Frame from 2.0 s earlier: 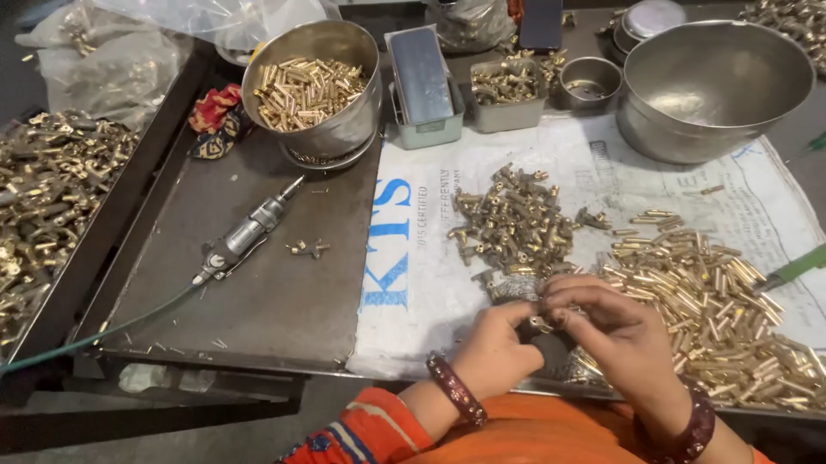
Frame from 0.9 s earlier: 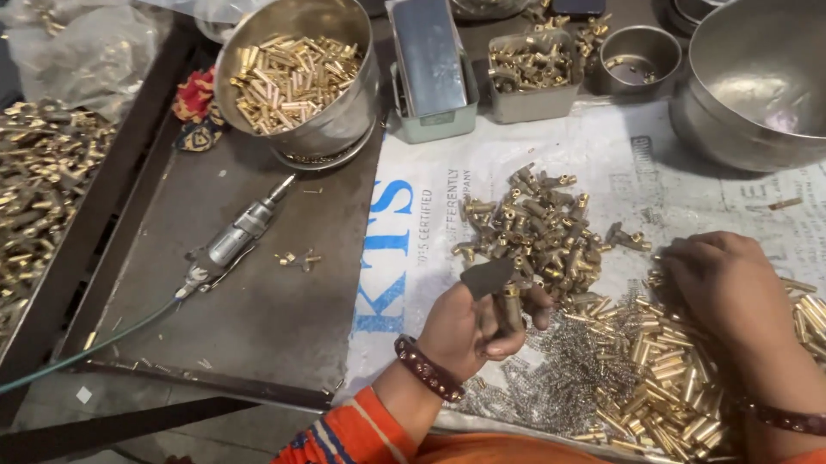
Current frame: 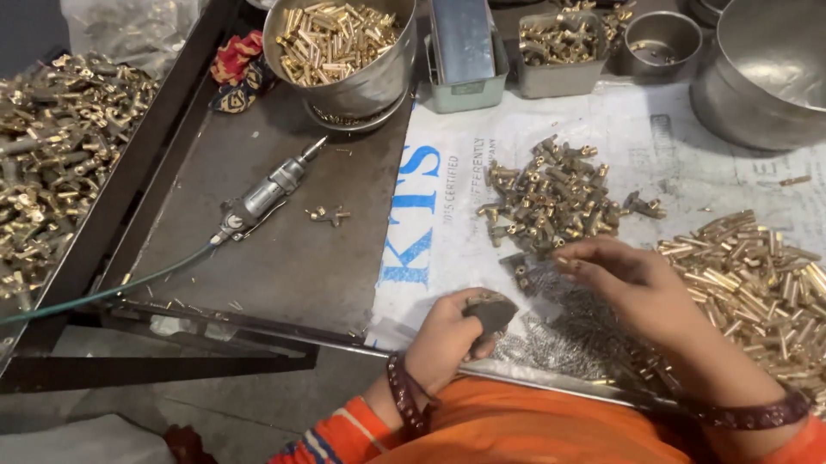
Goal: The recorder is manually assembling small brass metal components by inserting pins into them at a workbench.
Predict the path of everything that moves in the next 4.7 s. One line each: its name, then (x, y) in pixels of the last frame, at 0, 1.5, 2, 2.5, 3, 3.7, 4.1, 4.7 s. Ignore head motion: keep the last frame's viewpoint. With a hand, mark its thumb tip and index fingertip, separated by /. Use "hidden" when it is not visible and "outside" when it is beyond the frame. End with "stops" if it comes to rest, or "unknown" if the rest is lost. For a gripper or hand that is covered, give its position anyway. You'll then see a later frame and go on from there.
handful of small brass fittings: (483, 322) (514, 323) (496, 347) (482, 319) (483, 322) (484, 326) (484, 324) (479, 314)
left hand: (488, 320)/(507, 307) (511, 348)/(531, 329) (511, 334)/(519, 339) (481, 288)/(498, 315) (484, 287)/(499, 319) (485, 288)/(502, 323) (479, 284)/(498, 319) (475, 278)/(494, 318)
right hand: (586, 270)/(568, 255) (536, 306)/(528, 288) (530, 328)/(527, 299) (515, 284)/(517, 263) (646, 207)/(669, 195) outside unknown

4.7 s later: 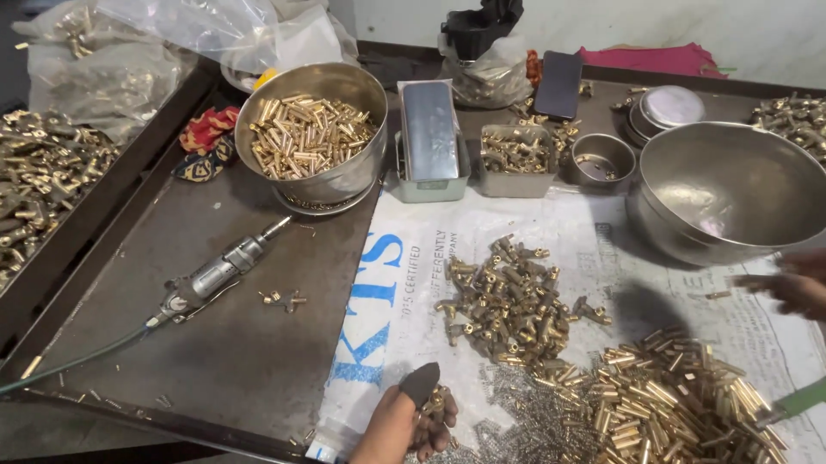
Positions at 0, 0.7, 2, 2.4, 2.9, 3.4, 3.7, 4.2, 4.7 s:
handful of small brass fittings: (432, 406) (453, 415) (440, 433) (431, 413) (432, 414) (430, 411) (439, 413) (444, 426) (428, 428)
left hand: (430, 368)/(447, 411) (433, 371)/(445, 406) (448, 394)/(458, 431) (429, 371)/(448, 405) (428, 361)/(450, 408) (423, 362)/(453, 413) (428, 375)/(449, 391) (442, 390)/(458, 404) (433, 386)/(439, 420)
right hand: (751, 279)/(742, 285) (643, 129)/(651, 119) (623, 345)/(621, 327) (538, 376)/(532, 360) (517, 378)/(516, 365) (497, 396)/(496, 384) (461, 417)/(457, 398) (461, 435)/(464, 417) (504, 341)/(511, 318)

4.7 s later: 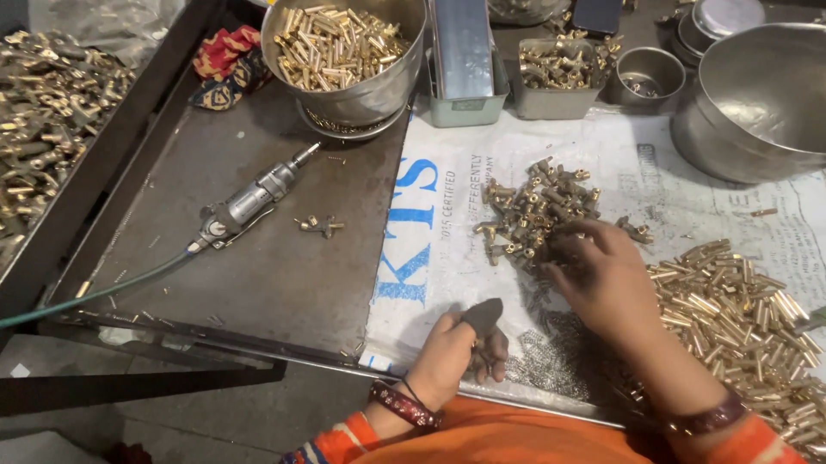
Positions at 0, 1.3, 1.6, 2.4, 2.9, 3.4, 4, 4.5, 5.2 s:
handful of small brass fittings: (483, 351) (501, 321) (487, 309) (491, 313) (495, 324) (499, 325) (501, 322) (499, 322) (500, 338)
left hand: (486, 312)/(493, 343) (514, 333)/(526, 306) (502, 321)/(508, 315) (481, 312)/(506, 305) (500, 337)/(518, 319) (503, 340)/(521, 325) (508, 344)/(521, 326) (498, 345)/(515, 326) (511, 359)/(521, 344)
right hand: (556, 268)/(563, 245) (605, 262)/(591, 257) (564, 299)/(555, 283) (533, 294)/(538, 293) (547, 315)/(546, 305) (537, 315)/(529, 296) (540, 312)/(535, 299) (535, 325)/(529, 307) (515, 337)/(515, 320)

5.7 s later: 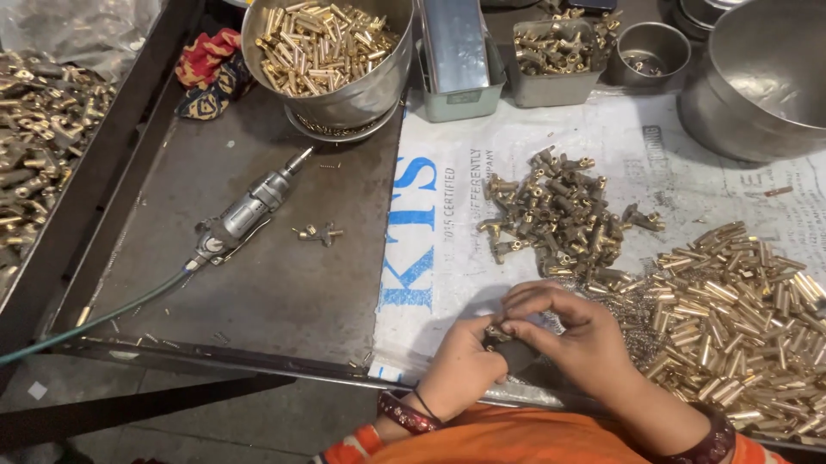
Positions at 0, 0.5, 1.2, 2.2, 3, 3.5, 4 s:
handful of small brass fittings: (497, 335) (504, 335) (506, 330) (504, 359) (482, 344) (488, 346) (488, 350)
left hand: (506, 359)/(520, 339) (513, 355)/(533, 336) (520, 350)/(536, 338) (510, 331)/(519, 363) (472, 293)/(498, 331) (478, 308)/(501, 323) (480, 327)/(501, 328)
right hand: (513, 332)/(514, 321) (632, 247)/(638, 235) (606, 274)/(597, 266) (610, 275)/(601, 262) (557, 315)/(551, 301) (509, 338)/(508, 323) (510, 351)/(515, 338)

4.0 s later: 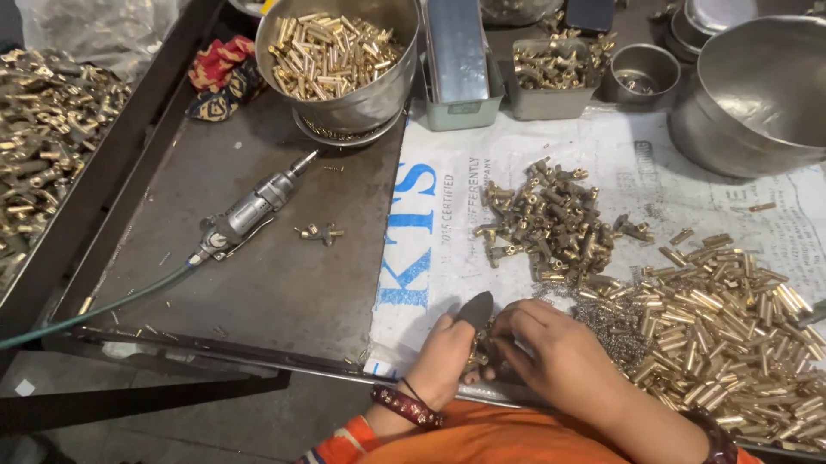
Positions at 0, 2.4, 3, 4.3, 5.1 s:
handful of small brass fittings: (481, 348) (494, 358) (481, 316) (492, 327) (506, 347)
left hand: (474, 325)/(494, 327) (497, 310)/(516, 324) (484, 332)/(496, 306) (499, 348)/(519, 331) (509, 370)/(528, 356)
right hand: (502, 348)/(507, 334) (626, 167)/(621, 153) (529, 354)/(521, 339) (662, 257)/(666, 247) (524, 339)/(523, 326)

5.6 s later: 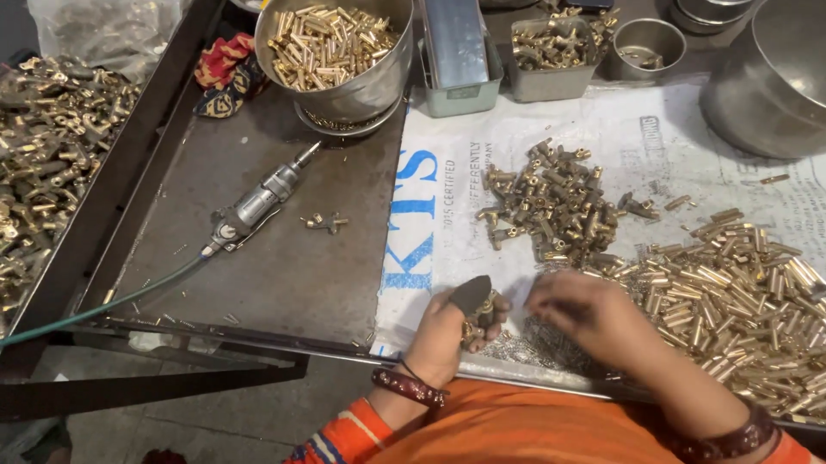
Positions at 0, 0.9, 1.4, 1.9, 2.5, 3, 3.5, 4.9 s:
handful of small brass fittings: (479, 318) (472, 313) (477, 325) (484, 332) (483, 326) (485, 343) (483, 341) (494, 307)
left hand: (486, 289)/(504, 311) (470, 273)/(494, 304) (467, 281)/(489, 300) (480, 294)/(495, 305) (475, 281)/(498, 299) (494, 306)/(509, 308) (497, 312)/(514, 309) (491, 314)/(503, 280)
right hand: (533, 317)/(527, 306) (514, 325)/(509, 311) (497, 313)/(498, 299) (505, 319)/(508, 307) (515, 297)/(510, 282) (676, 66)/(674, 75) (633, 213)/(636, 192) (528, 303)/(518, 287)

